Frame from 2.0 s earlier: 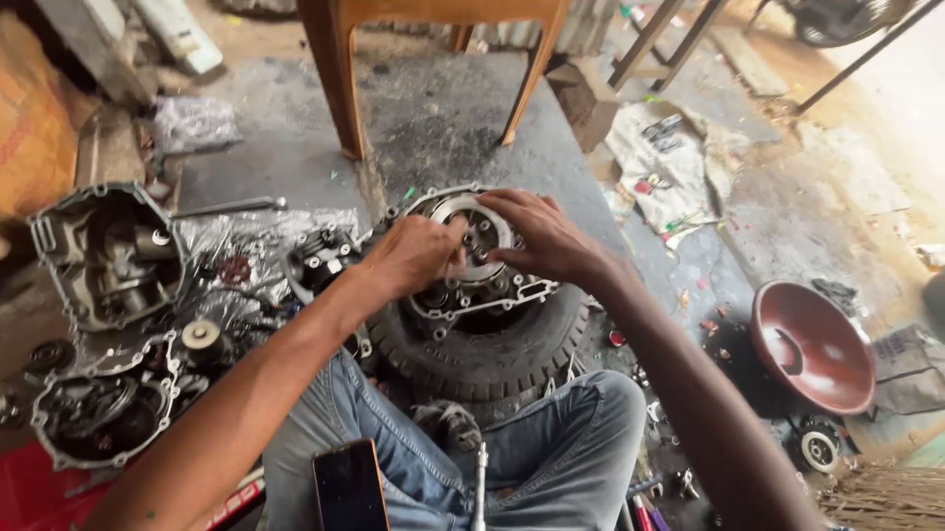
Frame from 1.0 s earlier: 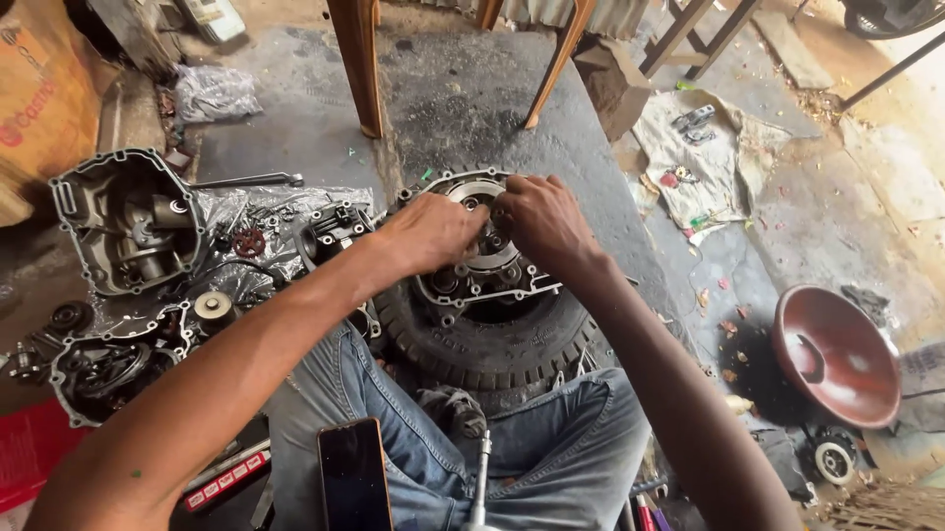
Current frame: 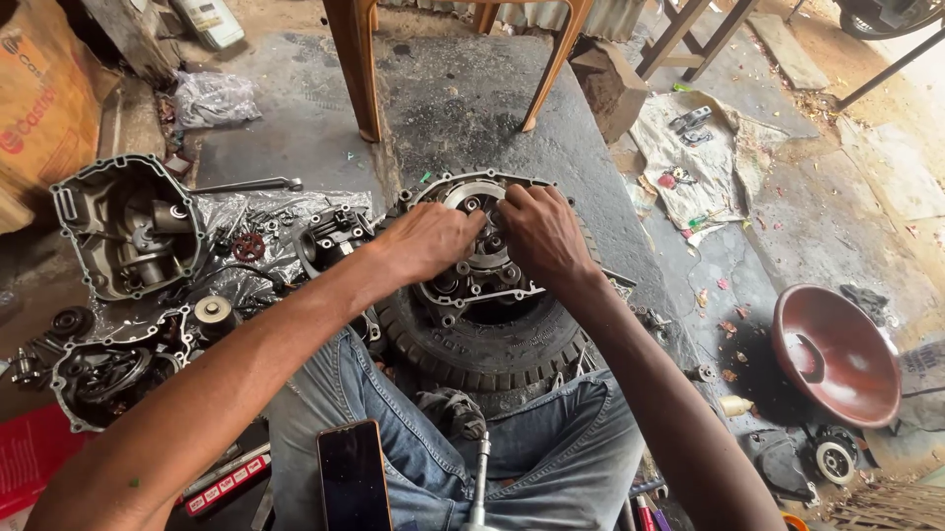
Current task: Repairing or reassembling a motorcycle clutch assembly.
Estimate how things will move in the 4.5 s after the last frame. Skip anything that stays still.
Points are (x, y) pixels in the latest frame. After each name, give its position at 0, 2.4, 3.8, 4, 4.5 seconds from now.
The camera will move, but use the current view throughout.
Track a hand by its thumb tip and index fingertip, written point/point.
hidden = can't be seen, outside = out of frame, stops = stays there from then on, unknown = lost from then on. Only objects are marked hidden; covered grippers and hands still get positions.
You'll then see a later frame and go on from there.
metal T-handle wrench: (617, 280) (578, 335) (590, 257) (585, 270) (568, 264)
left hand: (466, 232)/(464, 229) (448, 267)/(452, 253) (455, 261)/(445, 252) stops
right hand: (496, 216)/(506, 215) (582, 370)/(575, 369) (642, 380)/(645, 333) (628, 377)/(630, 330) (617, 367)/(617, 323)

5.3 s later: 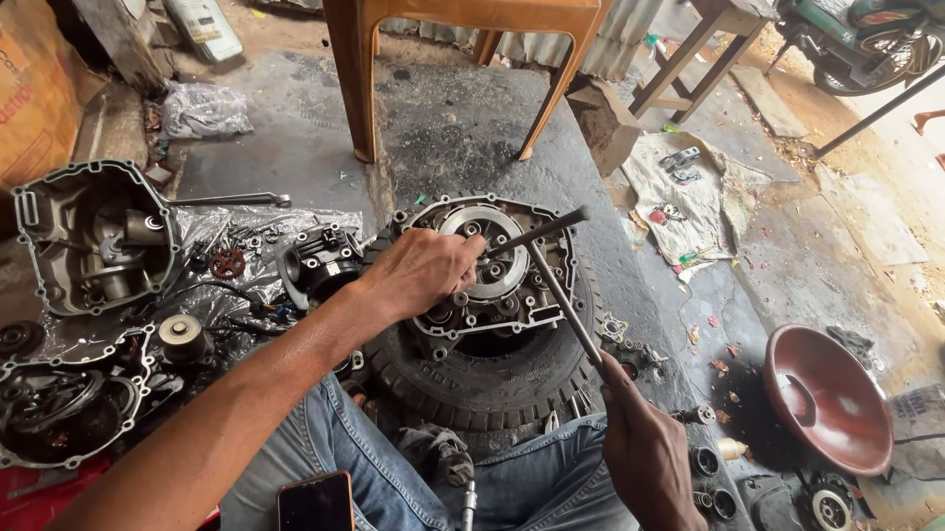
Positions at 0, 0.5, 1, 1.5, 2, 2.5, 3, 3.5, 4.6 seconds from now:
metal T-handle wrench: (561, 299) (571, 304) (580, 311) (606, 311) (557, 256) (576, 272) (566, 303) (571, 312) (602, 317)
right hand: (610, 396)/(609, 353) (611, 398)/(611, 359) (610, 404)/(611, 363) (633, 408)/(637, 366) (598, 354)/(598, 314) (616, 371)/(618, 332) (612, 399)/(613, 358) (610, 404)/(611, 364) (614, 408)/(612, 381)

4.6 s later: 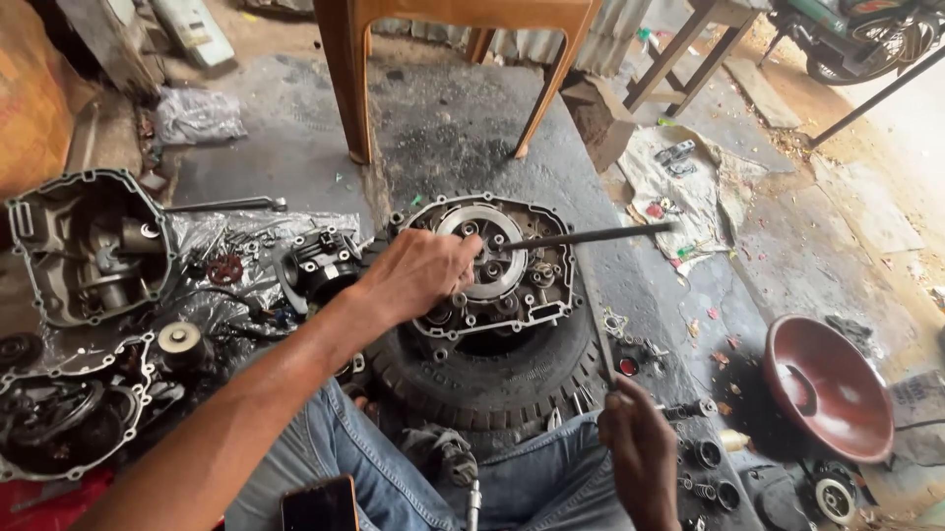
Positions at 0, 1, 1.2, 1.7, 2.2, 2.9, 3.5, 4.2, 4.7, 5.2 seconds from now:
metal T-handle wrench: (595, 313) (625, 288) (599, 278) (601, 263) stops
left hand: (464, 265)/(455, 253) (465, 271)/(452, 261) (474, 271)/(460, 261) (473, 271)/(461, 266) (474, 264)/(462, 255) (477, 260)/(459, 254) (475, 262)/(460, 254) (473, 275)/(462, 269) (475, 278)/(465, 274) (478, 272)/(465, 266)
right hand: (610, 402)/(609, 375) (610, 297)/(601, 301) (592, 291)/(587, 293) (581, 308)/(576, 306) (608, 303)/(604, 298) (575, 296)/(573, 272) (552, 278)/(554, 248) (554, 204)/(546, 226) stops

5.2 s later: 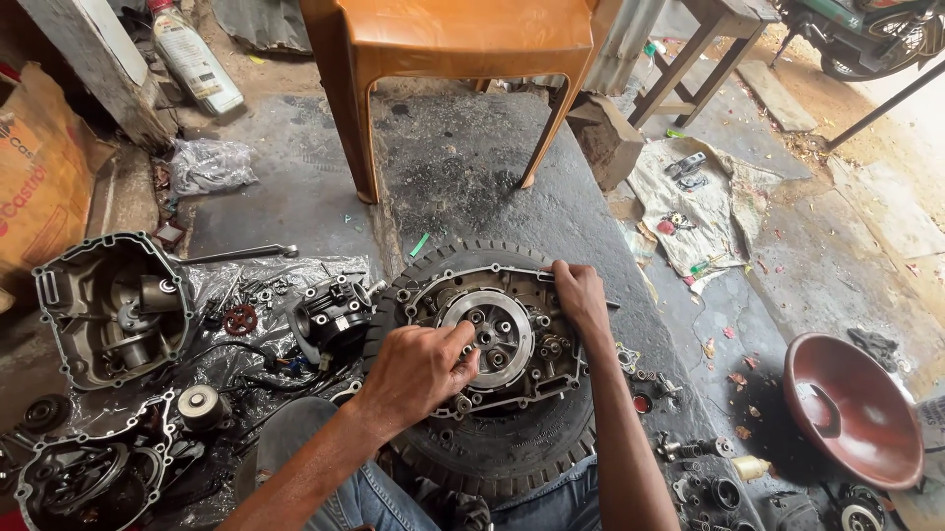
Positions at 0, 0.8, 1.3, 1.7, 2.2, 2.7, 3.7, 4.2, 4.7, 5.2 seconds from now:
engine crankcase with clutch assembly: (489, 335) (490, 336) (486, 337) (488, 337) (494, 317) (494, 335) (492, 309) (484, 304) (496, 322) (494, 338)
left hand: (476, 353)/(462, 348) (477, 354)/(458, 345) (397, 319)/(401, 316) (428, 300)/(426, 292) (449, 302)/(424, 278) (461, 340)/(424, 281) (451, 328)/(412, 275) (408, 330)/(403, 314) (441, 331)/(426, 290) (432, 324)/(429, 299)
right hand: (560, 263)/(550, 273) (558, 262)/(550, 273) (556, 263)/(551, 275) (561, 262)/(548, 282) (582, 277)/(558, 271) (595, 308)/(577, 284) (592, 305)/(581, 287) (573, 286)/(567, 270) (595, 311)/(587, 293) (586, 292)/(579, 288)

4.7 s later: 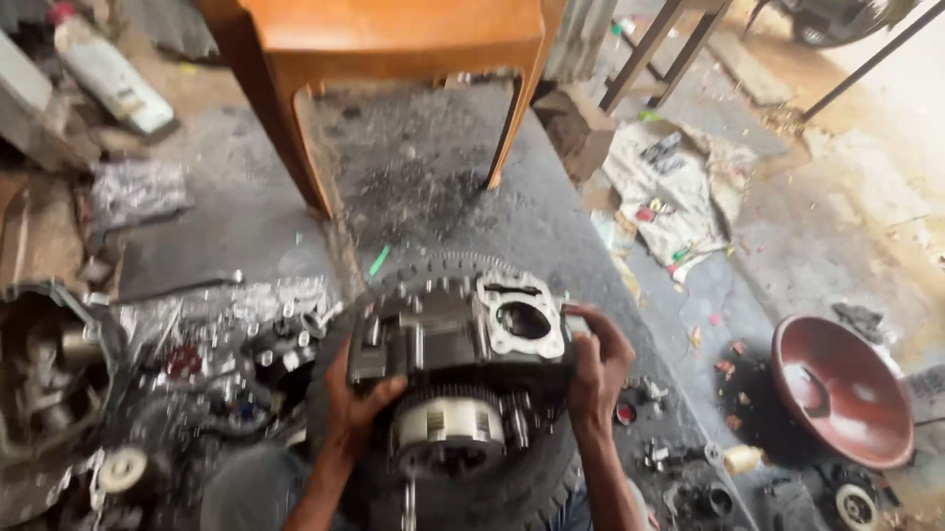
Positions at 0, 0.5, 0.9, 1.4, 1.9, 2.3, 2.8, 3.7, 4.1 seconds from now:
engine crankcase with clutch assembly: (458, 361) (454, 359) (455, 356) (466, 336) stops
left hand: (396, 366)/(380, 310) (386, 357)/(385, 320) (383, 349)/(390, 319) (363, 385)/(330, 351) (433, 442)/(413, 444) (430, 434)/(414, 440) (436, 434)/(418, 436) (434, 440)/(418, 443) (437, 450)/(420, 449)
right hand: (582, 324)/(573, 300) (571, 300)/(563, 293) (566, 283)/(558, 275) (589, 335)/(608, 312) (463, 433)/(461, 415) (461, 427)/(464, 414) (431, 437)/(440, 405) (482, 423)/(499, 404) (488, 414)/(531, 368)

